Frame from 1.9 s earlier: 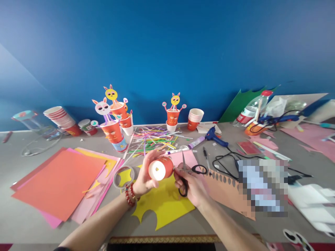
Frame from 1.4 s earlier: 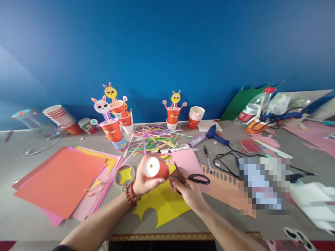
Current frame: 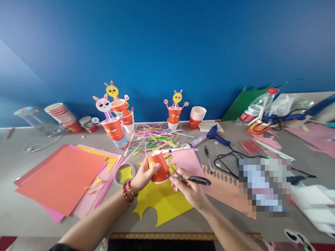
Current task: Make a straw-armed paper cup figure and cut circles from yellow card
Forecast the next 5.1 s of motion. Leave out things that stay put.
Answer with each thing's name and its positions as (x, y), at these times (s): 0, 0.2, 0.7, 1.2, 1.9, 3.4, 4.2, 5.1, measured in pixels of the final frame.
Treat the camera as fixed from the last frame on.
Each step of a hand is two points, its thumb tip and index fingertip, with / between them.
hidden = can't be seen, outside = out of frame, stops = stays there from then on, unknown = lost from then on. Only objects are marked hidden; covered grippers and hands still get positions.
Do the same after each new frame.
orange paper cup: (159, 167) (156, 165) (159, 174) (157, 168) (157, 167) (158, 168) (160, 167) (163, 174)
black-handled scissors: (184, 179) (187, 178) (187, 206) (183, 189) (183, 175) (180, 179) (192, 178) (193, 180)
left hand: (159, 162)/(158, 155) (155, 158)/(158, 156) (164, 166)/(166, 164) (162, 166)/(158, 156) (161, 170)/(155, 154) (165, 174)/(158, 156) (134, 160)/(157, 159) (165, 174)/(160, 160)
right hand: (171, 177)/(175, 185) (173, 176)/(176, 183) (167, 191)/(163, 196) (170, 182)/(171, 192) (171, 174)/(172, 181) (169, 179)/(169, 185) (178, 175)/(176, 175) (180, 172)/(182, 180)

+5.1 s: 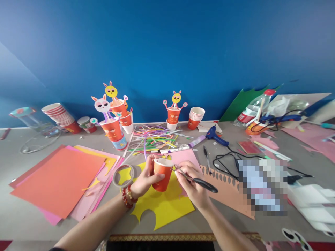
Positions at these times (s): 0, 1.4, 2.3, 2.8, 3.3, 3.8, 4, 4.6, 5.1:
orange paper cup: (162, 174) (158, 179) (159, 168) (164, 173) (167, 182) (167, 177) (167, 178) (167, 182) (166, 177)
black-handled scissors: (192, 180) (189, 184) (191, 175) (185, 174) (185, 178) (185, 174) (188, 177) (184, 175) (189, 178)
left hand: (164, 174)/(159, 160) (160, 166)/(167, 165) (163, 174)/(155, 148) (163, 178)/(161, 161) (161, 181)/(173, 181) (163, 179)/(170, 168) (165, 181)/(167, 165) (161, 181)/(171, 178) (166, 182)/(163, 165)

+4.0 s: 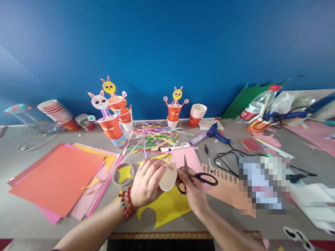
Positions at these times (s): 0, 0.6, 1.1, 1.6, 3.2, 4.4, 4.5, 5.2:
orange paper cup: (168, 177) (168, 181) (166, 176) (161, 176) (173, 185) hidden hidden (128, 155)
black-handled scissors: (189, 176) (185, 175) (190, 178) (196, 185) hidden (199, 145) (200, 151) (204, 162)
left hand: (166, 180)/(168, 164) (162, 180)/(172, 177) (167, 181)/(163, 164) (159, 169)/(160, 151) (175, 205)/(175, 168) unknown
right hand: (178, 170)/(177, 181) (177, 167)/(179, 180) (179, 169)/(176, 179) (188, 176)/(180, 179) unknown

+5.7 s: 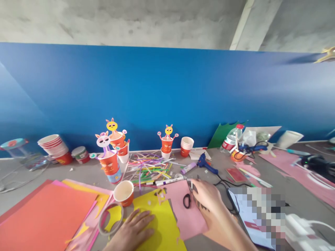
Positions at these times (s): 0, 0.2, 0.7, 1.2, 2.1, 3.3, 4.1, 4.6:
long white straw: hidden (176, 163) (173, 162) (177, 175) (171, 162) (180, 165) (161, 230) (148, 231)
left hand: outside/(156, 233) outside/(158, 229) (156, 245)/(158, 227) (156, 225)/(160, 208) (167, 219)/(165, 220) (162, 219)/(165, 219) (154, 225)/(164, 226) (160, 203)/(160, 211)
right hand: (196, 187)/(191, 182) (187, 173)/(185, 170) (179, 162)/(179, 161) (193, 181)/(192, 186) (183, 164)/(182, 167) (196, 164)/(198, 172) (187, 193)/(189, 205) (159, 198)/(162, 206)

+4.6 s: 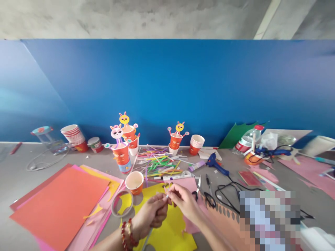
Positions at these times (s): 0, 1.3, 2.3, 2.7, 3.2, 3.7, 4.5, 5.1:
long white straw: (156, 220) (153, 214) (152, 218) (150, 215) (154, 219) (155, 221) (155, 218) (155, 215)
short green straw: hidden (171, 181) (168, 189) (166, 195) (161, 197) (159, 200) (156, 202) (156, 202)
left hand: (168, 196)/(168, 204) (159, 188)/(162, 191) (163, 187)/(161, 185) (158, 182)/(161, 188) (161, 186)/(165, 191) (162, 189)/(164, 195) (161, 189)/(163, 191) (160, 189)/(162, 191)
right hand: (168, 191)/(170, 199) (174, 174)/(169, 172) (169, 183)/(166, 177) (166, 187)/(166, 172) (163, 188)/(163, 181) (162, 186)/(163, 187) (165, 182)/(163, 182) (162, 164)/(158, 166)

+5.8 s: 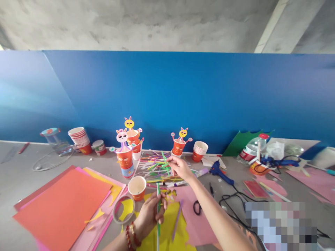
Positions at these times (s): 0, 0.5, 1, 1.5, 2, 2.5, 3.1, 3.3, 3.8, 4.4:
long white straw: (158, 220) (157, 225) (152, 224) (152, 225) (152, 231) (150, 233) (146, 232) (143, 235) (145, 235) (145, 232)
short green straw: (159, 207) (155, 202) (153, 202) (154, 203) (158, 207) (157, 209) (160, 205) (161, 205) (161, 203) (164, 203)
short green straw: (167, 165) (168, 188) (162, 199) (163, 198) (165, 195) (167, 195) (166, 196) (167, 197) (169, 195) (170, 194)
left hand: (162, 194)/(164, 196) (156, 188)/(160, 189) (159, 189)/(159, 194) (161, 193)/(160, 196) (166, 198)/(164, 200) (166, 198)/(163, 201) (167, 210)/(170, 200) (166, 215)/(171, 202) (165, 212)/(169, 202) (165, 210)/(163, 217)
right hand: (169, 162)/(168, 162) (168, 187)/(168, 185) (167, 203)/(169, 205) (168, 204)/(170, 206) (171, 204)/(168, 206) (168, 207)/(167, 211) (171, 207)/(169, 212) (169, 208)/(169, 213) (168, 211)/(169, 215) (170, 207)/(169, 209)

